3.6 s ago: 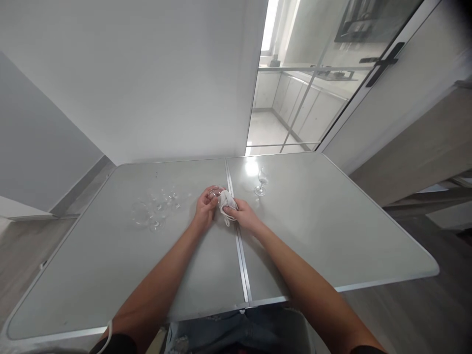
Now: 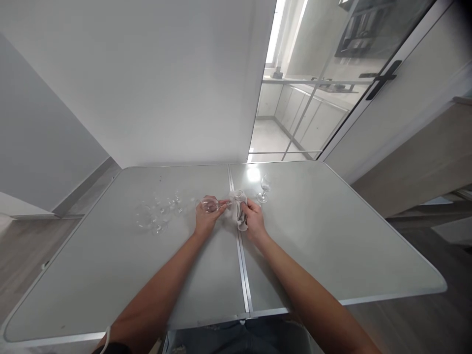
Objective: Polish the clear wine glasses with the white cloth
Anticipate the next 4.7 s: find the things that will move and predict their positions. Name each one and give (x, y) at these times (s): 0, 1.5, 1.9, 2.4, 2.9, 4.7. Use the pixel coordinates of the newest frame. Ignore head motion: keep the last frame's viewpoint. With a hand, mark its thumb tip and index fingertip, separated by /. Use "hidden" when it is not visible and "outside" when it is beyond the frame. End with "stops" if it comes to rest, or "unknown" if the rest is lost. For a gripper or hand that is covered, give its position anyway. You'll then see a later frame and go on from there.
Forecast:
white cloth: (240, 211) (238, 211) (237, 213) (236, 222) (302, 197) (290, 231)
clear wine glass: (216, 205) (215, 203) (220, 204) (226, 207) (341, 184) (279, 188)
left hand: (226, 205)/(217, 203) (224, 202)/(214, 201) (229, 205)/(221, 200) (232, 214)/(228, 201) (227, 206)/(227, 204) (223, 201)/(226, 213)
right hand: (240, 202)/(236, 201) (241, 205)/(239, 209) (233, 209)/(234, 208) (234, 208)/(234, 209) (313, 181)/(310, 181) (268, 217)/(280, 223)

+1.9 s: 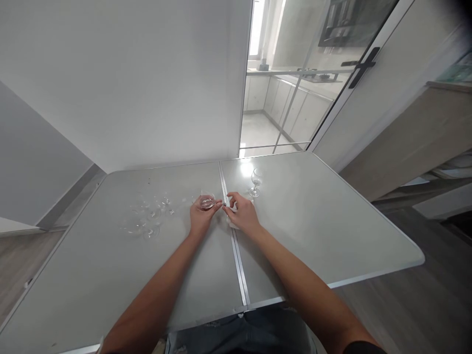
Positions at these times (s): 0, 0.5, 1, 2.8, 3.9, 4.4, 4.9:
white cloth: (230, 210) (229, 219) (292, 189) (282, 223) (206, 210) (233, 219) (233, 209)
clear wine glass: (212, 203) (218, 205) (327, 174) (270, 182) stops
clear wine glass: (165, 205) (165, 205) (165, 205) (165, 205) (185, 196) (208, 202) (208, 201)
left hand: (221, 204)/(213, 199) (224, 212)/(220, 200) (219, 204)/(219, 203) (214, 199)/(219, 211) (204, 197)/(212, 199) (205, 197)/(209, 187) (209, 198)/(213, 191)
right hand: (225, 207)/(226, 206) (227, 206)/(227, 207) (302, 172)/(299, 172) (261, 212)/(272, 217) (196, 193)/(200, 197) (230, 195)/(226, 197) unknown

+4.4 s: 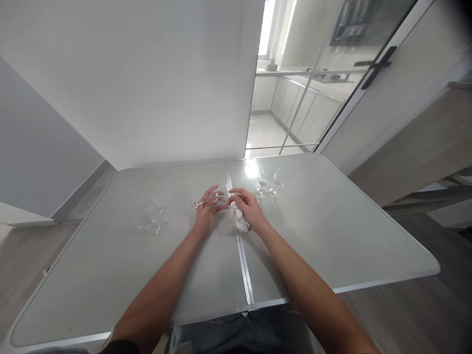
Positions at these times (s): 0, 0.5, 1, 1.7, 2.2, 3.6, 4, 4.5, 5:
white cloth: (239, 218) (239, 209) (238, 201) (228, 204) (230, 204) (228, 204) (224, 202) (243, 188) (225, 203)
left hand: (212, 196)/(216, 187) (215, 197)/(219, 190) (221, 200)/(221, 191) (218, 200)/(223, 194) (217, 200)/(219, 197) (214, 198)/(214, 196) (209, 196)/(210, 194) (204, 194)/(205, 194) (215, 197)/(218, 190)

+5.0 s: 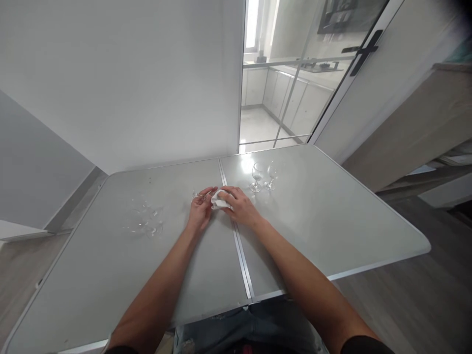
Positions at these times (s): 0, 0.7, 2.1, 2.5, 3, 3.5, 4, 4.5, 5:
white cloth: (220, 200) (239, 200) hidden (225, 203) (239, 193) (239, 201) (225, 201) (245, 201) (241, 200)
clear wine glass: (212, 198) (221, 211) (223, 197) (225, 208) (234, 205) (231, 201) (234, 204) (237, 207) (234, 202)
left hand: (209, 195)/(212, 188) (215, 205)/(226, 218) (219, 199)/(222, 205) (228, 208)/(227, 218) (233, 217)/(231, 223) (226, 209)/(228, 214) (228, 206)/(226, 213) (234, 218)/(228, 227) (230, 212)/(233, 217)
right hand: (222, 207)/(218, 198) (237, 213)/(231, 194) unknown

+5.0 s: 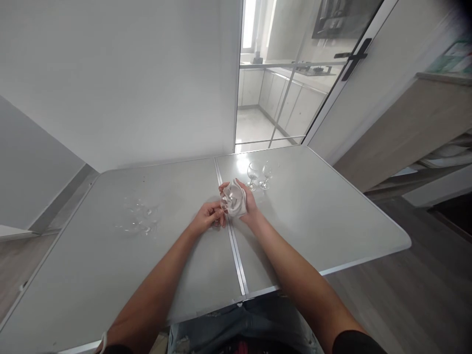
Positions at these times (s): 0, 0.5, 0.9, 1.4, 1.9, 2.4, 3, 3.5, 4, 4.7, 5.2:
white cloth: (236, 200) (224, 200) (217, 195) (220, 206) (215, 198) (217, 203) (218, 212) (218, 212) (216, 202) (216, 203) (219, 204)
clear wine glass: (229, 202) (214, 197) (210, 195) (209, 195) (205, 194) (206, 195) (208, 197) (207, 197) (206, 195) (207, 198) (196, 195)
left hand: (225, 211)/(228, 216) (225, 205)/(223, 205) (218, 201)/(210, 192) (211, 196)/(211, 189) (207, 194)/(203, 186) (205, 196)/(205, 186) (199, 195)/(207, 187) (200, 199)/(208, 188) (208, 197)/(205, 187) (217, 202)/(216, 192) (198, 194)/(198, 185)
right hand: (237, 180)/(223, 188) (227, 187)/(224, 187) (221, 198)/(214, 187) (217, 204)/(217, 205) (214, 204)/(215, 202) (212, 209)/(213, 204) (211, 207)/(210, 212) (211, 209)/(211, 213) (216, 206)/(215, 203) (216, 206)/(212, 198) unknown

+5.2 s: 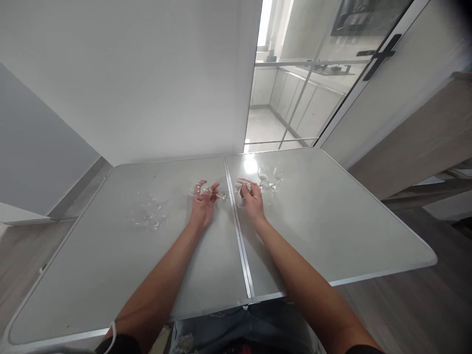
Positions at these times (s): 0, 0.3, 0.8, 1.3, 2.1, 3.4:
clear wine glass: (205, 193) (210, 197) (204, 197) (200, 195) (198, 196) (223, 201)
left hand: (207, 192)/(207, 183) (222, 196)/(216, 190) (219, 194)/(214, 194) (216, 193)/(211, 193) (213, 192)/(208, 193) (234, 207)/(233, 194)

